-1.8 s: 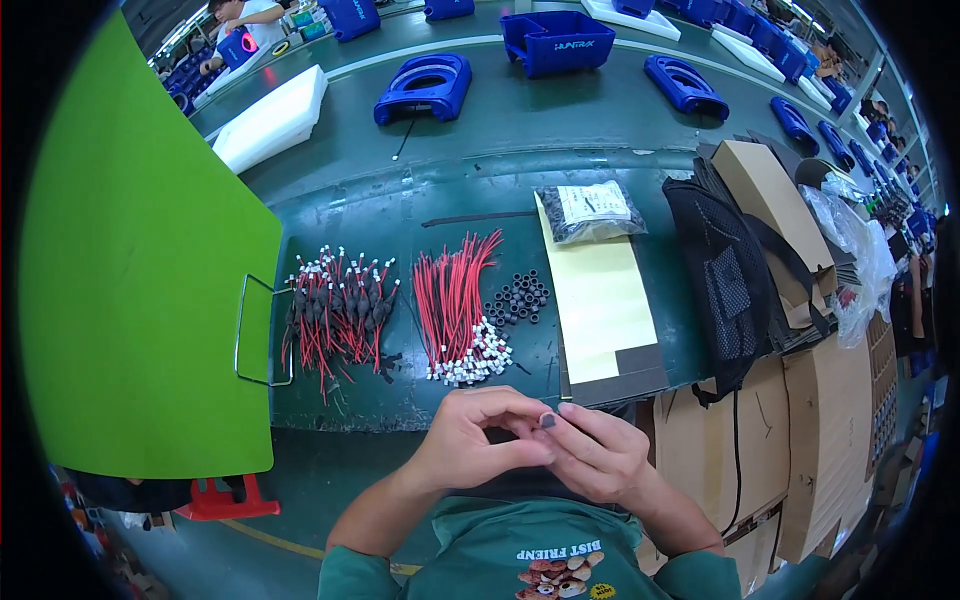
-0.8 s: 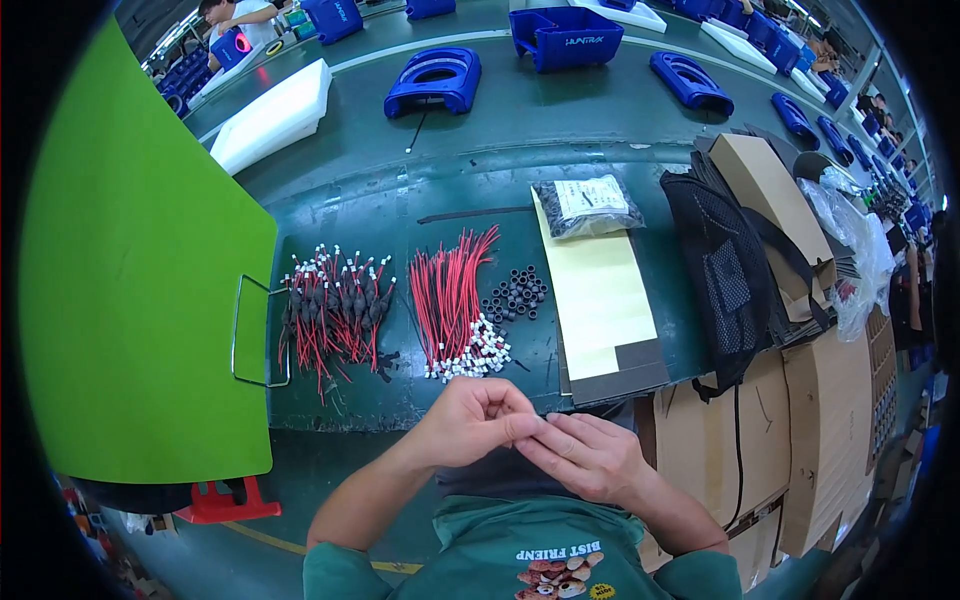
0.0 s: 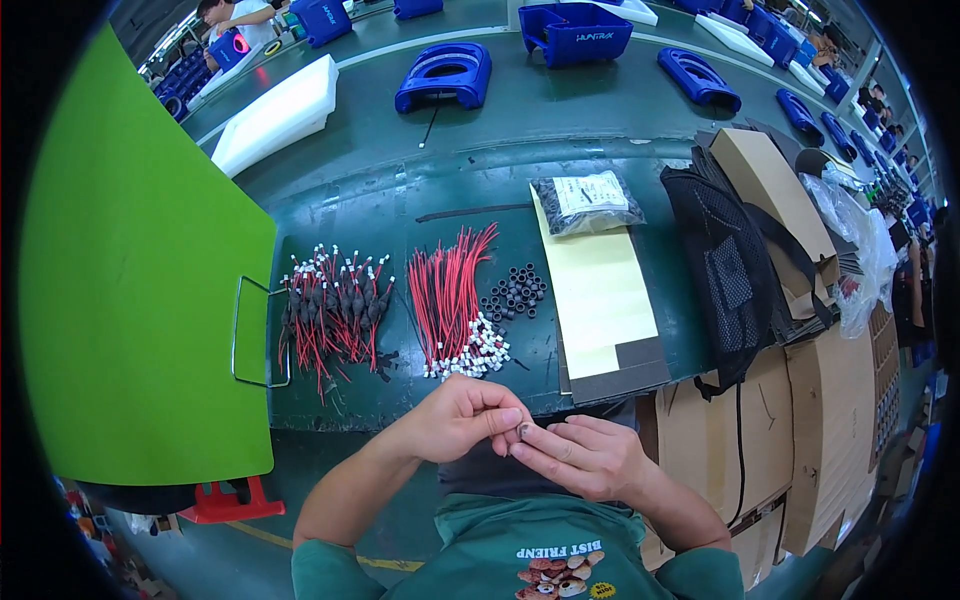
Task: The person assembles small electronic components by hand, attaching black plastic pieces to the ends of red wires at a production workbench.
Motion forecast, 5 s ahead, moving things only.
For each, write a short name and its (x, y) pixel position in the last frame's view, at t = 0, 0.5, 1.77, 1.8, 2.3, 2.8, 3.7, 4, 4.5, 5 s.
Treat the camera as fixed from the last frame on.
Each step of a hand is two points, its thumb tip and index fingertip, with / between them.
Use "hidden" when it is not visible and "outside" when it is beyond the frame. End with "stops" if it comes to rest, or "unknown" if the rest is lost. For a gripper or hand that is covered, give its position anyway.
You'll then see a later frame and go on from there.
left hand: (524, 418)/(529, 427) (530, 404)/(517, 432) (517, 426)/(522, 430) (516, 426)/(522, 430) (513, 430)/(519, 434) (513, 426)/(520, 429) (517, 416)/(521, 413) (513, 417)/(517, 416) (518, 414)/(509, 431) (513, 411)/(509, 436)

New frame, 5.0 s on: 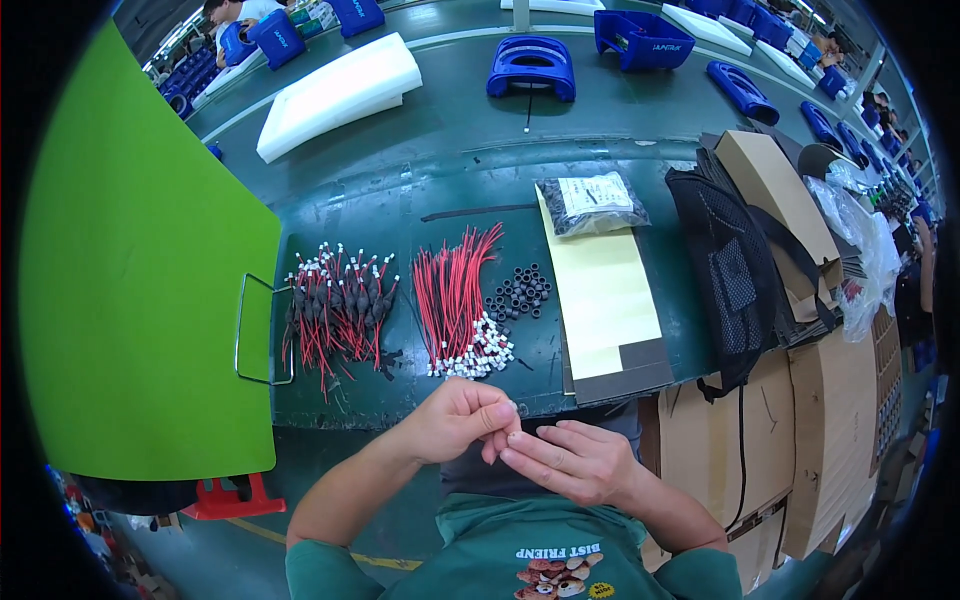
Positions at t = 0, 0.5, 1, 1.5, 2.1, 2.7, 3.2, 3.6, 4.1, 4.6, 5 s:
left hand: (517, 410)/(512, 435) (511, 432)/(518, 434) (509, 431)/(516, 431) (511, 423)/(518, 426) (555, 421)/(564, 426) (556, 405)/(553, 401) (559, 403)/(568, 389) (575, 399)/(573, 377) (564, 391)/(567, 377) (555, 389)/(561, 377) (552, 387)/(558, 377)
right hand: (543, 463)/(516, 449) (546, 462)/(517, 446) (545, 463)/(516, 447) (547, 459)/(518, 442) (555, 418)/(556, 386) (616, 375)/(611, 386) (631, 354)/(621, 374) (599, 413)/(582, 384) (584, 430)/(571, 383) (578, 442)/(566, 384) (576, 444)/(565, 383)

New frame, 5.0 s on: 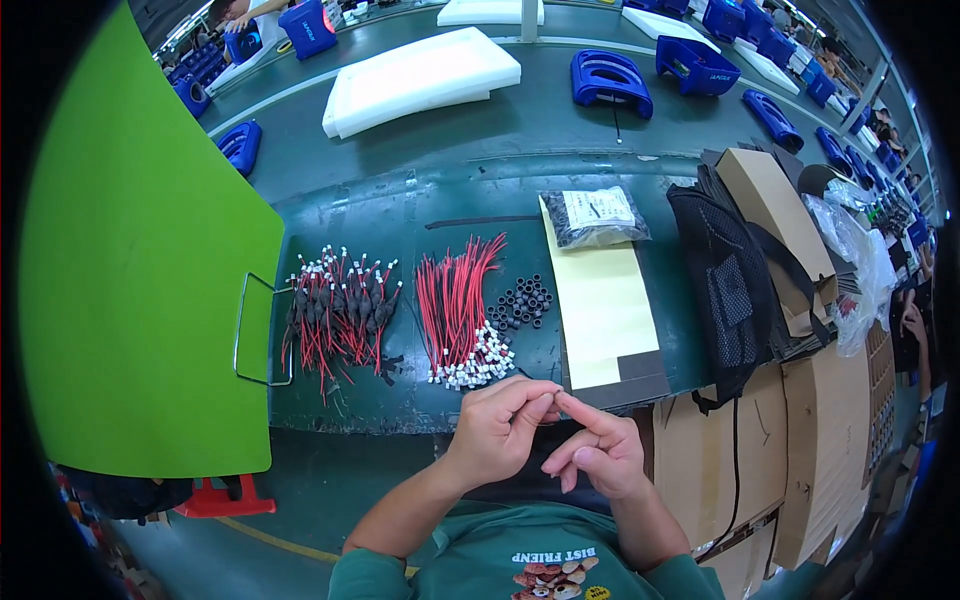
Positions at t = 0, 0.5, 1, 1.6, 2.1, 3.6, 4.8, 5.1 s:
left hand: (551, 396)/(557, 386) (552, 399)/(555, 384) (551, 401)/(556, 384) (549, 398)/(554, 382) (543, 400)/(553, 401) (548, 413)/(563, 417) (562, 390)/(563, 371) (568, 378)/(572, 378)
right hand: (573, 452)/(563, 392) (559, 455)/(561, 391) (556, 456)/(562, 391) (551, 457)/(559, 389) (551, 446)/(551, 402) (596, 384)/(591, 403) (634, 380)/(620, 351) (619, 405)/(604, 362)

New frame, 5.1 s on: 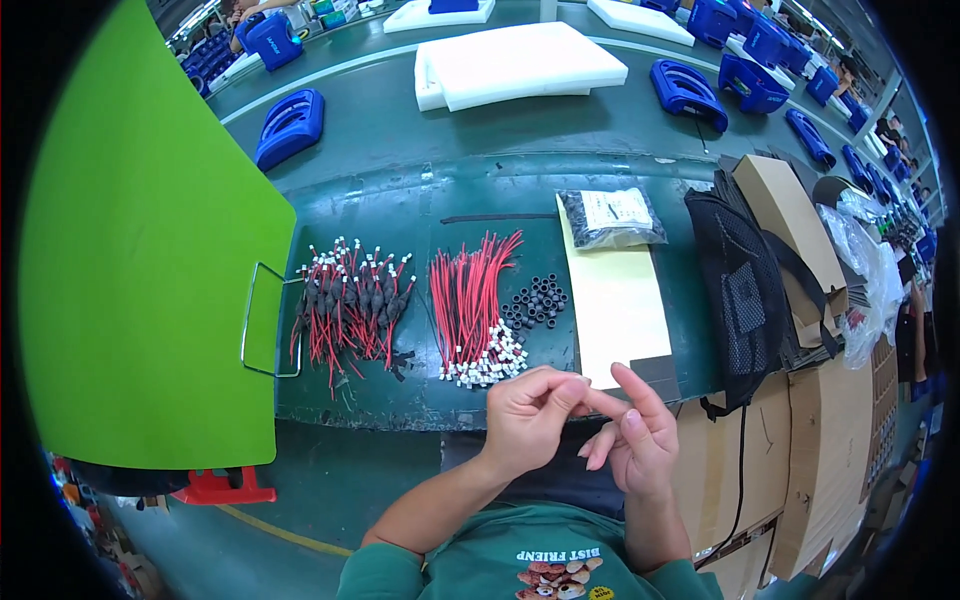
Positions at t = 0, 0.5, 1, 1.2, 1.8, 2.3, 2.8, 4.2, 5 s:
left hand: (581, 381)/(585, 381) (579, 394)/(584, 376) (564, 393)/(576, 368) (567, 401)/(574, 380) (550, 400)/(560, 399) (607, 452)/(619, 439) (588, 444)/(597, 434) (560, 444)/(566, 438) (566, 452)/(570, 443)
right hand: (631, 410)/(617, 366) (615, 453)/(624, 368) (656, 449)/(621, 368) (673, 436)/(620, 365) (681, 399)/(597, 412) (621, 431)/(560, 485) (608, 429)/(570, 520) (588, 421)/(545, 509) (590, 430)/(547, 522)

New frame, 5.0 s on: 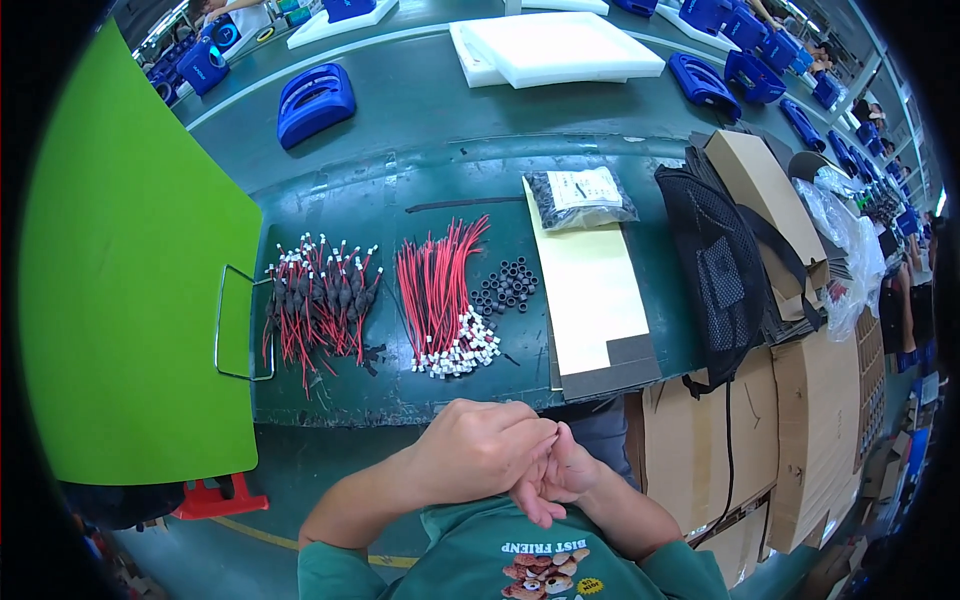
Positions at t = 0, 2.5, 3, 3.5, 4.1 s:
right hand: (569, 415)/(533, 512) (564, 413)/(509, 488) (568, 406)/(513, 491) stops

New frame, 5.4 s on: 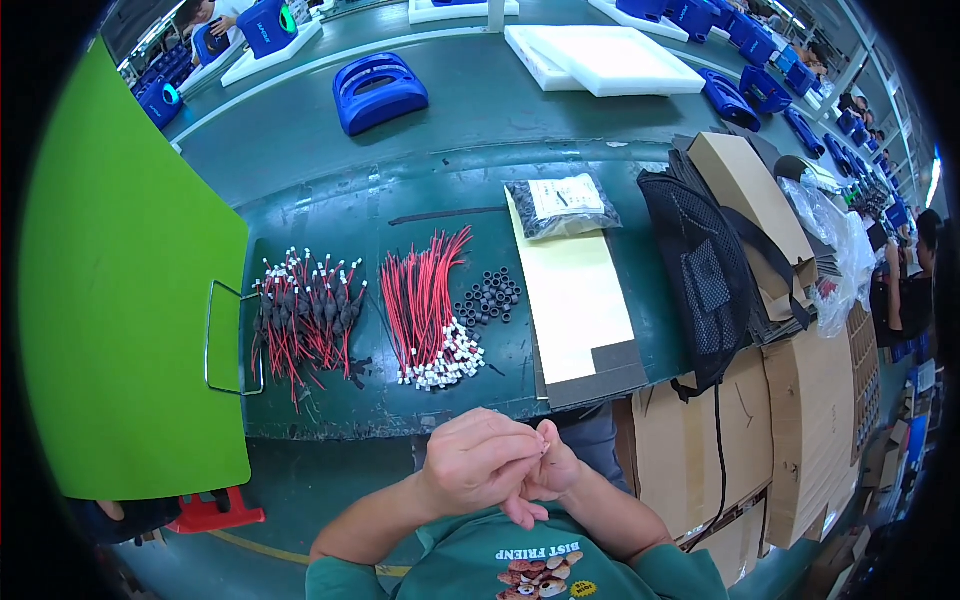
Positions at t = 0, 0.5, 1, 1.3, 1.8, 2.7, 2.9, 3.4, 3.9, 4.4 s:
left hand: (538, 445)/(538, 443) (536, 434)/(524, 409) (498, 401)/(502, 426) (512, 411)/(512, 417) (516, 413)/(520, 410) (520, 452)/(548, 342) (552, 484)/(553, 390) (335, 391)/(337, 393) (350, 374)/(342, 378) (356, 355)/(347, 355)
right hand: (557, 407)/(503, 492) (563, 415)/(518, 516) (583, 413)/(530, 514) (587, 408)/(529, 508) (593, 407)/(528, 499) (528, 478)/(536, 343) (540, 454)/(544, 331) (627, 344)/(628, 328) (588, 382)/(593, 393) outside/(407, 582)

